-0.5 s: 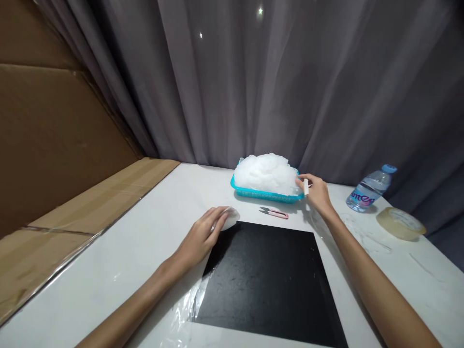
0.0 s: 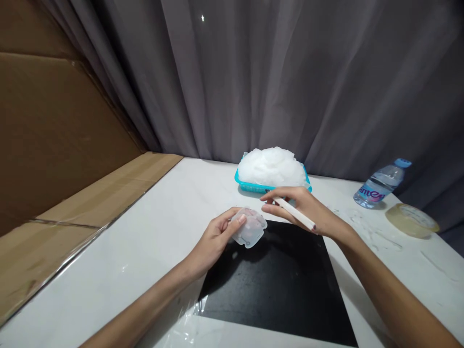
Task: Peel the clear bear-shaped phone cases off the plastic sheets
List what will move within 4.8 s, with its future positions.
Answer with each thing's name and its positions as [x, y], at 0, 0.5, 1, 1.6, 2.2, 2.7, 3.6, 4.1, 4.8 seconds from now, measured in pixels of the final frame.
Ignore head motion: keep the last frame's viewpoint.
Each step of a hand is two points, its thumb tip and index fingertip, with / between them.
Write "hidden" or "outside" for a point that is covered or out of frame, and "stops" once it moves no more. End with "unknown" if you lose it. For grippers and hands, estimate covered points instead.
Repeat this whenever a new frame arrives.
white pen-shaped craft knife: [293, 212] [307, 224] [305, 230] [303, 232] [308, 226] [310, 229] [299, 229] [295, 225] [294, 230]
clear bear-shaped phone case: [249, 228] [256, 245] [248, 255] [242, 259] [257, 243] [253, 246] [259, 239] [260, 236] [259, 235]
left hand: [248, 215]/[256, 217] [259, 231]/[258, 241] [259, 238]/[264, 248] [258, 240]/[259, 258] [256, 234]/[267, 220] [256, 237]/[266, 220] [254, 227]/[266, 218] [256, 242]/[267, 218] [261, 252]/[267, 219]
right hand: [265, 207]/[262, 204] [260, 227]/[262, 232] [263, 243]/[252, 236] [261, 250]/[252, 249] [269, 237]/[263, 232] [264, 243]/[261, 237] [266, 225]/[268, 230] [267, 221]/[269, 225] [266, 225]/[270, 228]

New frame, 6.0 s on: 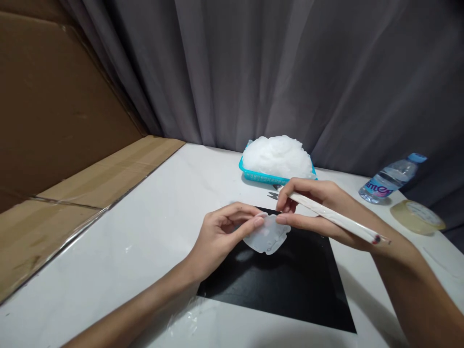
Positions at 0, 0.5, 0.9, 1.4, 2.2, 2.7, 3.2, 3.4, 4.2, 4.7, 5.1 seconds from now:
white pen-shaped craft knife: [331, 215] [329, 219] [330, 217] [325, 214] [338, 172] [311, 154] [293, 198] [306, 201] [323, 224] [318, 220] [324, 224]
clear bear-shaped phone case: [267, 234] [272, 246] [277, 247] [281, 247] [301, 169] [300, 151] hidden hidden hidden hidden hidden
clear bear-shaped phone case: [235, 204] [235, 204] [235, 204] [235, 204] [235, 204] [228, 195] [245, 203] [253, 202] [265, 220] [263, 229] [259, 225]
left hand: [264, 221]/[265, 219] [266, 220]/[268, 223] [266, 219]/[273, 225] [267, 218]/[275, 228] [236, 208]/[236, 197] [227, 198]/[228, 204] [244, 194]/[247, 201] [255, 208]/[253, 206] [258, 226]/[264, 225] [265, 222]/[263, 226] [264, 218]/[259, 223]
right hand: [277, 219]/[283, 213] [272, 230]/[277, 228] [275, 227]/[278, 225] [275, 223]/[273, 225] [310, 160]/[309, 167] [302, 140]/[299, 145] [263, 186]/[262, 187] [268, 199]/[267, 200] [272, 220]/[268, 220] [270, 209]/[267, 217] [277, 232]/[282, 232]

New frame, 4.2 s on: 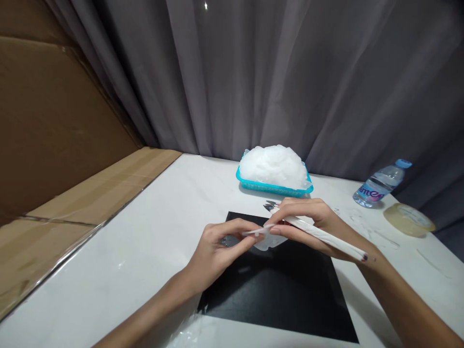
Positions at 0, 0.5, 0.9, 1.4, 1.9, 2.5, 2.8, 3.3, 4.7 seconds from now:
white pen-shaped craft knife: [320, 235] [316, 231] [321, 235] [321, 236] [326, 235] [319, 240] [321, 240] [321, 245] [318, 213]
clear bear-shaped phone case: [265, 238] [265, 247] [261, 243] [272, 256] [276, 246] [281, 246] [283, 248] [274, 248] [291, 210]
left hand: [259, 238]/[264, 237] [265, 234]/[263, 238] [264, 230]/[260, 235] [266, 240]/[268, 244] [262, 242]/[272, 240] [267, 239]/[269, 244] [270, 242]/[270, 242] [268, 243]/[261, 243] [265, 238]/[261, 239]
right hand: [272, 232]/[268, 233] [269, 221]/[267, 229] [277, 244]/[282, 244] [274, 243]/[277, 239] [279, 240]/[281, 241] [280, 246]/[282, 240] [279, 242]/[283, 240] [281, 249]/[286, 249] [285, 207]/[290, 217]

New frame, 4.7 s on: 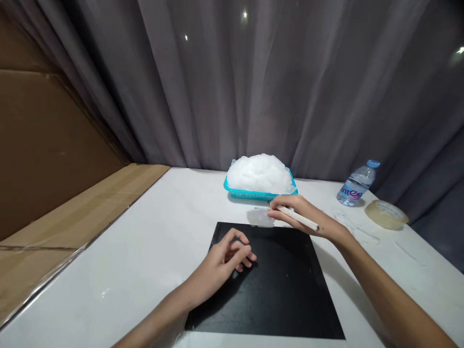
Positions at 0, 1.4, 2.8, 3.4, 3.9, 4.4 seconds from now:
white pen-shaped craft knife: [297, 217] [295, 199] [275, 237] [267, 235] [266, 233] [266, 231]
clear bear-shaped phone case: [261, 217] [281, 181] hidden hidden hidden hidden
left hand: [251, 246]/[248, 248] [253, 273]/[255, 275] [253, 162]/[246, 154] [249, 165]/[243, 158] unknown
right hand: [267, 214]/[274, 223] [285, 184]/[280, 183] [285, 224]/[271, 209] [278, 226]/[265, 211] unknown

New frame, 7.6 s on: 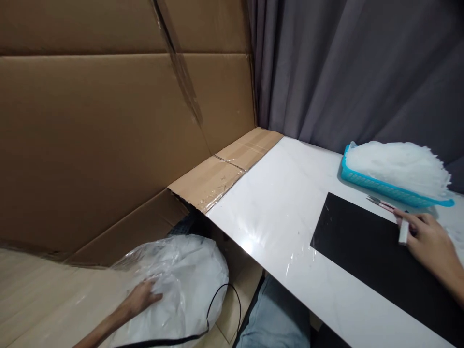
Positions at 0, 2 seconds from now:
white pen-shaped craft knife: [404, 230] [381, 223]
stack of translucent plastic sheets: [173, 288] [235, 28]
left hand: [164, 290]/[160, 290] outside
right hand: [402, 224]/[392, 212] [388, 216]/[374, 204]

